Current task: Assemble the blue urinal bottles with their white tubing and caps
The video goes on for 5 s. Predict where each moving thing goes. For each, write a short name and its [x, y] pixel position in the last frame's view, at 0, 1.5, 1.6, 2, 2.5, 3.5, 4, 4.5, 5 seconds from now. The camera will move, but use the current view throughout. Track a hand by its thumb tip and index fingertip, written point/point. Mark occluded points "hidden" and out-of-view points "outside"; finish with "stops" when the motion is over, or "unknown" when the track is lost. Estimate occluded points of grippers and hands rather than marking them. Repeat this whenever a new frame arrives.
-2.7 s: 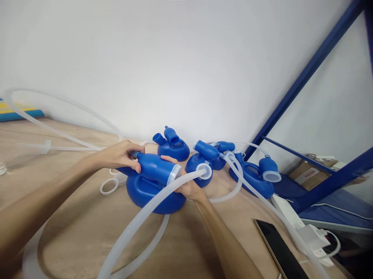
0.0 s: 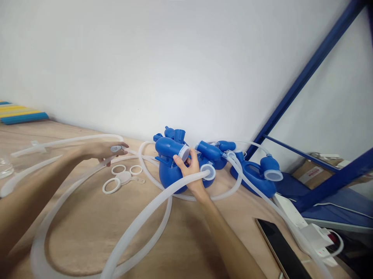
large blue urinal bottle: [174, 174] [206, 127] [204, 125] [168, 181] [170, 195] [148, 196] [146, 195] stops
blue receiver cup with hook: [170, 148] [195, 134] [186, 138] [163, 152] [155, 159] [153, 158] [129, 134] [116, 128] [121, 135]
white corrugated tube: [64, 142] [94, 265] stops
white plastic rim cap: [184, 153] [219, 152] [214, 153] [194, 147] [178, 155] [174, 155] [149, 129] [131, 126] [138, 132]
right hand: [174, 156]/[181, 147] [201, 158]/[215, 136] [196, 160]/[209, 135] [187, 149]/[182, 142] [167, 155]/[168, 147] [166, 160]/[177, 144] [133, 165]/[138, 148] [131, 139]/[140, 144] [134, 134]/[141, 134]

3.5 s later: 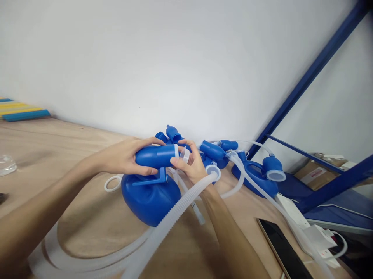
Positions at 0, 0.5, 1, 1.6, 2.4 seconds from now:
blue receiver cup with hook: [155, 157] [131, 132] [117, 126] [122, 132] [150, 139]
white plastic rim cap: [177, 153] [151, 127] [133, 123] [140, 130] hidden
left hand: [157, 170]/[164, 147] [137, 144]/[135, 124] [123, 135]/[119, 120] [125, 143]/[131, 125] [151, 150]/[150, 124]
right hand: [169, 158]/[179, 143] [135, 163]/[140, 147] [133, 137]/[141, 142] [136, 132]/[143, 132] [146, 155]/[145, 159]

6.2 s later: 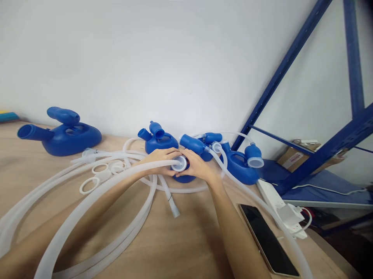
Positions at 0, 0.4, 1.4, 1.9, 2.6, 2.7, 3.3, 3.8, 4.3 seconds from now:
blue urinal bottle: [185, 170] [183, 170] [180, 170] [187, 164] [186, 166] [187, 165] stops
white corrugated tube: [93, 198] [110, 206] [96, 202] [88, 216] [86, 226] [87, 228] [71, 224] [57, 226] [269, 218]
left hand: [176, 172]/[182, 155] [174, 171]/[186, 159] [173, 166]/[182, 159] [181, 174]/[176, 160] [176, 170]/[175, 157] [175, 168]/[175, 158] [159, 168]/[156, 157] [148, 160]/[152, 151] [178, 166]/[179, 164]
right hand: [176, 176]/[175, 152] [187, 160]/[178, 154] [184, 156]/[185, 148] [168, 170]/[179, 156] [169, 164]/[176, 158] [170, 164]/[176, 158] [168, 163]/[176, 155] [168, 163]/[176, 155] [177, 162]/[176, 155]

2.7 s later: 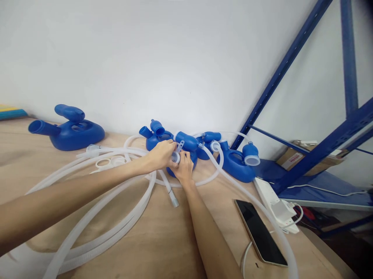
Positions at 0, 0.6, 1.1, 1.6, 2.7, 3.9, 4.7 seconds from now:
blue receiver cup with hook: [188, 141] [188, 141] [188, 141] [188, 141] [188, 141] [191, 125] [183, 134]
white corrugated tube: [93, 209] [80, 203] [67, 206] [259, 209] [259, 209] [259, 209] [260, 214]
white plastic neck ring: [175, 158] [172, 158] [172, 158] [176, 157] [122, 176] [88, 173] [88, 173]
white lid with pull tab: hidden hidden hidden hidden hidden [177, 115] [165, 119]
white plastic rim ring: hidden hidden hidden hidden hidden [179, 117] [167, 123]
left hand: [174, 164]/[174, 154] [158, 163]/[156, 153] [149, 155]/[153, 147] [177, 162]/[177, 160] [119, 182]/[114, 184] unknown
right hand: [169, 160]/[175, 155] [168, 160]/[175, 152] [168, 160]/[175, 152] [176, 159]/[175, 152] [159, 162]/[171, 154] [201, 132]/[201, 127] [198, 128]/[198, 138]

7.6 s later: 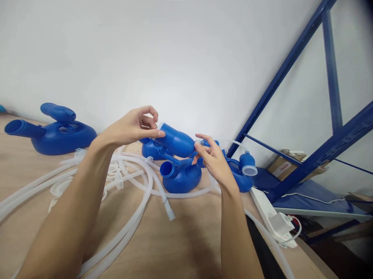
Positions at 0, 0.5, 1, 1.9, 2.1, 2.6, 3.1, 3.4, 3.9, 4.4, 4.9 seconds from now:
blue receiver cup with hook: [177, 141] [176, 144] [170, 144] [160, 127] [165, 144] [167, 134] [174, 129] [179, 132] [180, 136] [178, 134] [177, 132]
white corrugated tube: [259, 225] [256, 220] [261, 210] [262, 217] [257, 229] [260, 222] [266, 208] [269, 206] [271, 203] [275, 202] [275, 207]
white plastic rim ring: [160, 129] [145, 137] hidden hidden hidden hidden hidden hidden hidden hidden hidden
left hand: [165, 135]/[155, 130] [158, 132]/[141, 129] unknown
right hand: [194, 141]/[191, 136] [194, 143]/[191, 141] [187, 145]/[195, 145] [198, 143]/[202, 139] [183, 149]/[184, 135] [174, 148]/[180, 133] [179, 145]/[192, 154] [182, 145]/[200, 156] [184, 145]/[197, 155] [188, 145]/[190, 140] [188, 161]/[191, 158]

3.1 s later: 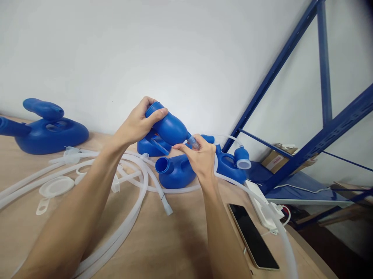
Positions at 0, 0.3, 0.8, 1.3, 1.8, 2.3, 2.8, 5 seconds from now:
blue urinal bottle: [176, 173] [176, 173] [176, 173] [176, 173] [176, 173] [176, 173] hidden [101, 133]
blue receiver cup with hook: [168, 125] [174, 128] [175, 132] [173, 130] [173, 128] [187, 151] [183, 150] [101, 114]
white corrugated tube: [259, 200] [262, 198] [264, 195] [268, 194] [268, 198] [266, 198] [264, 193] [254, 198]
left hand: [167, 110]/[159, 110] [171, 111]/[165, 115] [171, 112]/[166, 119] [167, 111]/[165, 121] [167, 119]/[166, 115] [180, 141]/[180, 137] unknown
right hand: [174, 141]/[188, 150] [177, 141]/[195, 152] [179, 141]/[193, 150] [183, 141]/[186, 136] [184, 157]/[187, 155] [181, 169]/[182, 156] [184, 168]/[182, 156] [211, 132]/[220, 112]

